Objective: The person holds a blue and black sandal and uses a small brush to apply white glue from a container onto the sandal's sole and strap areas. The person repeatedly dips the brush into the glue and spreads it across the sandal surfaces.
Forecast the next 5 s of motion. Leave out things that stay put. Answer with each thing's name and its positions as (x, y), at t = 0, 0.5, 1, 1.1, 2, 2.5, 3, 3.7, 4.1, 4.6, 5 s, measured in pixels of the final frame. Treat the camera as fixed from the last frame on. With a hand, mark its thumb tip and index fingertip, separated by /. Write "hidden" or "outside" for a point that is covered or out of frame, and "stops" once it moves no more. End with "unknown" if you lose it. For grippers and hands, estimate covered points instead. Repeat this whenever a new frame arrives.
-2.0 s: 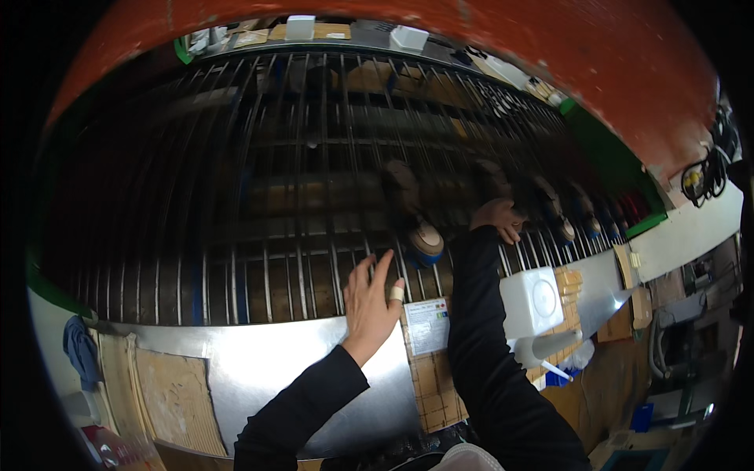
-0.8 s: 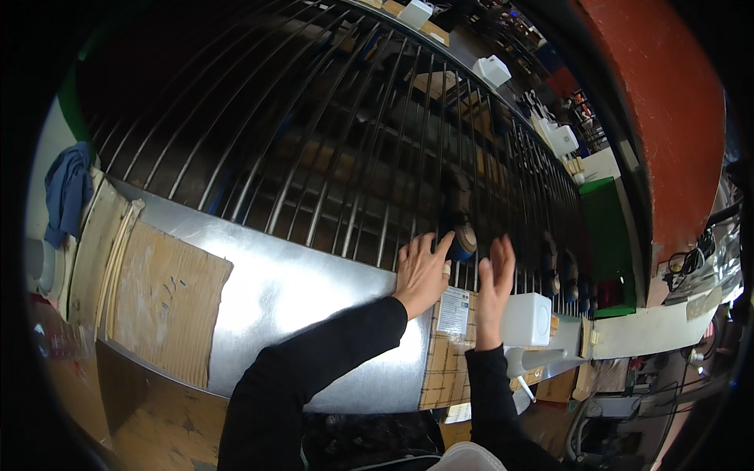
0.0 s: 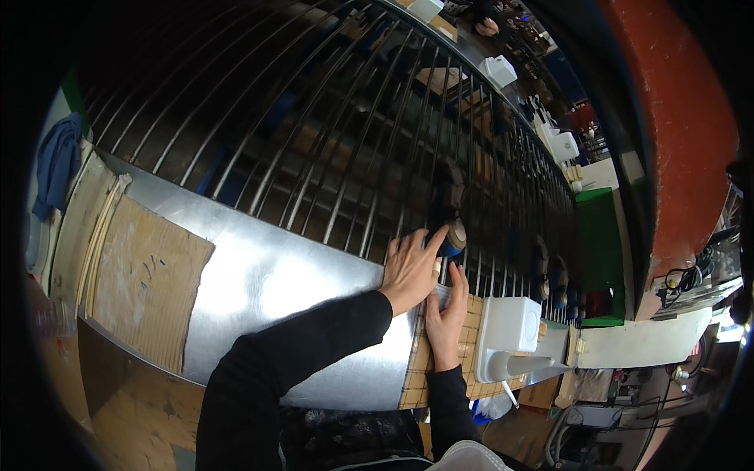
black-strapped cork sandal on blue last: (450, 212) (450, 212) (450, 212) (450, 212) (450, 212) (432, 195) (447, 279) hidden hidden (381, 331) (396, 314)
white glue brush: (508, 392) (508, 392) (508, 392) (508, 392) (508, 392) (508, 392) (508, 392) (508, 392) (508, 392) (508, 392) (499, 369)
grey cone-shaped cap: (516, 365) (516, 365) (521, 367) (519, 366) (553, 363) stops
black-strapped cork sandal on blue last: (561, 284) (561, 284) (561, 284) (561, 284) (561, 284) (561, 284) (561, 284) (561, 284) (548, 270) hidden hidden
left hand: (435, 260)/(442, 226) (426, 248)/(433, 215) (381, 210)/(382, 173) (366, 200)/(363, 166) (378, 209)/(374, 183) (383, 198)/(376, 179) (398, 260)/(430, 252) unknown
right hand: (435, 288)/(452, 264) (602, 364)/(622, 356) (525, 365)/(545, 333) (525, 364)/(541, 337) (558, 347)/(578, 336) (405, 217)/(440, 195) (502, 296)/(506, 227) (550, 307)/(542, 308) (552, 268)/(548, 277) (579, 290)/(571, 278) (490, 380)/(497, 374)

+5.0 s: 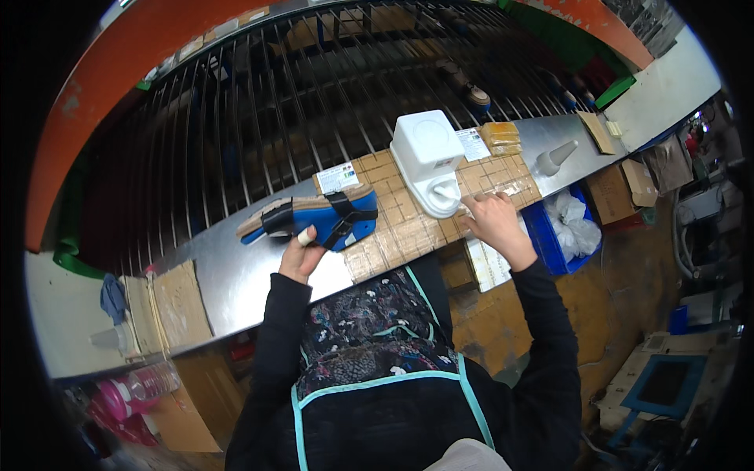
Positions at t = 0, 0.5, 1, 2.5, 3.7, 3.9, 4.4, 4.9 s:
black-strapped cork sandal on blue last: (310, 218) (312, 223) (311, 228) (310, 241) (331, 243) (325, 255) (313, 241) (312, 252)
white glue brush: (457, 200) (465, 191) (472, 193) (469, 188) (460, 204) stops
left hand: (310, 227)/(319, 207) (316, 235)/(320, 213) (312, 246)/(317, 211) (310, 262)/(312, 225) (331, 250)/(340, 227) (333, 269)/(333, 241) (322, 252)/(324, 229) (313, 274)/(313, 228)
right hand: (462, 217)/(468, 206) (486, 193)/(479, 186) (495, 204)/(489, 194) (485, 201)/(486, 198) (520, 176)/(528, 167) (516, 179)/(523, 169) (509, 177)/(518, 168) (527, 182)/(532, 170)

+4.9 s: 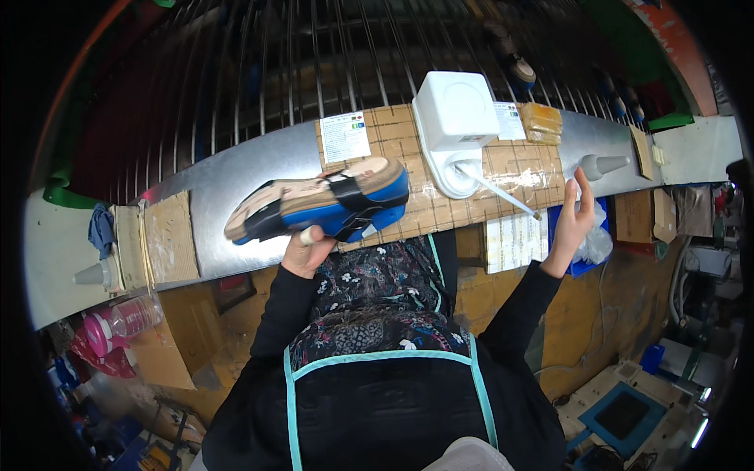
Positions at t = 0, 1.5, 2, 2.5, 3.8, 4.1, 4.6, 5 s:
black-strapped cork sandal on blue last: (320, 204) (252, 196) (268, 208) (276, 202) (367, 197) (367, 192) (368, 192) (374, 193)
white glue brush: (500, 192) (489, 175) (484, 174) (510, 183) (402, 169) (411, 133) (430, 143) (442, 137)
left hand: (317, 231)/(326, 174) (260, 250)/(203, 161) (228, 235)/(223, 167) (246, 226)/(218, 168) (357, 179)/(351, 159) (359, 179)/(353, 159) (362, 180)/(360, 163) (365, 179)/(364, 163)
right hand: (569, 183)/(576, 172) (496, 183)/(499, 178) (492, 182)/(494, 177) (520, 187)/(511, 191) (426, 177)/(426, 158) (435, 148)/(436, 130) (447, 151)/(451, 133) (455, 148)/(459, 131)

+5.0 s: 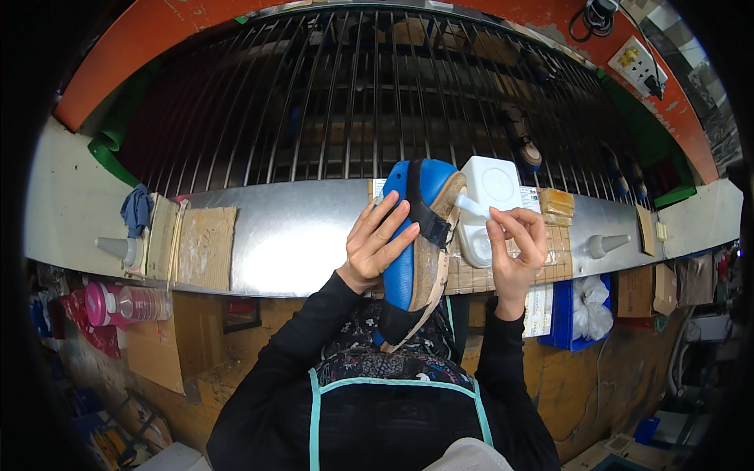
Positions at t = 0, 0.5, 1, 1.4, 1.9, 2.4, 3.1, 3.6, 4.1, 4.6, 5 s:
black-strapped cork sandal on blue last: (417, 250) (420, 251) (419, 249) (418, 249) (417, 249) (416, 249) (413, 246) (412, 244) (402, 237) stops
white glue brush: (483, 212) (486, 214) (480, 220) (477, 220) (471, 233) (479, 218) (470, 228) (464, 240) (448, 265) (444, 240) (446, 236)
left hand: (410, 237)/(415, 224) (414, 238)/(418, 222) (415, 232)/(426, 217) (415, 232)/(426, 214) (418, 235)/(426, 212) (415, 234)/(422, 208) unknown
right hand: (486, 223)/(492, 209) (488, 226)/(494, 212) (488, 230)/(491, 215) (487, 231)/(490, 216) (482, 241)/(482, 227) (486, 232)/(492, 217) (482, 237)/(482, 223) (472, 247)/(472, 232) (456, 272)/(456, 261) (453, 256)/(458, 241) (454, 252)/(463, 236)

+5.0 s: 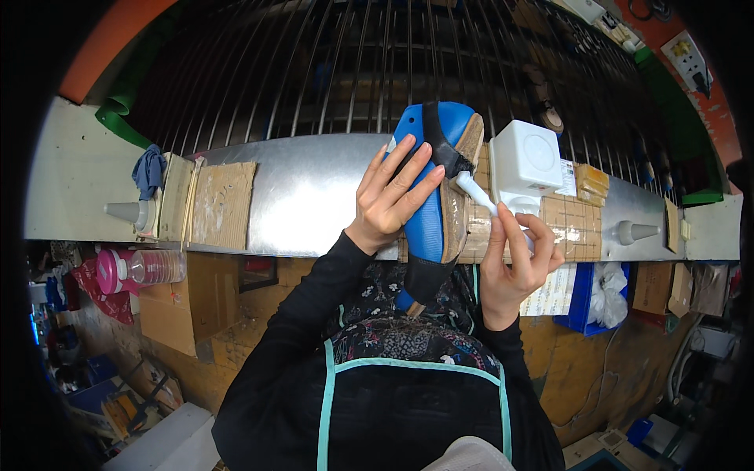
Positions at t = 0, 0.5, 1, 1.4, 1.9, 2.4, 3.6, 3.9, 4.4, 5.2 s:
black-strapped cork sandal on blue last: (438, 203) (442, 203) (442, 203) (443, 202) (438, 198) (435, 189) (422, 176) (420, 174) (413, 173) (418, 168)
white glue brush: (485, 201) (490, 195) (493, 195) (493, 195) (490, 208) (486, 219) (481, 196) (480, 191) (470, 222) (472, 225)
right hand: (492, 220)/(503, 204) (498, 213)/(508, 198) (506, 208)/(512, 192) (505, 207)/(509, 193) (498, 215)/(501, 203) (491, 226)/(494, 212) (488, 210)/(489, 196) (486, 211)/(486, 199) (477, 232)/(478, 219) (477, 234)/(483, 219)

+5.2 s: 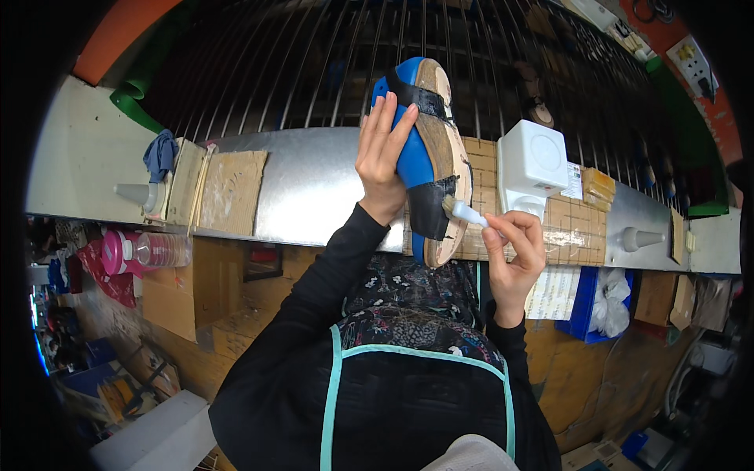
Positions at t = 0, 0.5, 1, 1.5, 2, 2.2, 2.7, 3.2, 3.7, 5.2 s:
black-strapped cork sandal on blue last: (426, 161) (427, 160) (427, 157) (428, 153) (422, 155) (421, 156) (418, 156) (422, 152) (435, 148) (442, 182)
white glue brush: (477, 219) (484, 202) (480, 218) (476, 228) (478, 224) (476, 231) (477, 218) (479, 218) (486, 206) (487, 174)
left hand: (425, 139)/(417, 106) (427, 137)/(419, 104) (426, 133)/(418, 98) (430, 133)/(414, 93) (415, 140)/(406, 98) (413, 143)/(405, 101) (415, 143)/(404, 102) (413, 141)/(407, 99) (423, 141)/(414, 100) (423, 248)/(444, 216)
right hand: (482, 228)/(488, 214) (489, 215)/(494, 200) (482, 226)/(488, 211) (480, 234)/(486, 220) (483, 236)/(484, 224) (482, 242)/(481, 230) (482, 230)/(486, 218) (482, 228)/(487, 212) (487, 214)/(491, 199) (487, 179)/(488, 162)

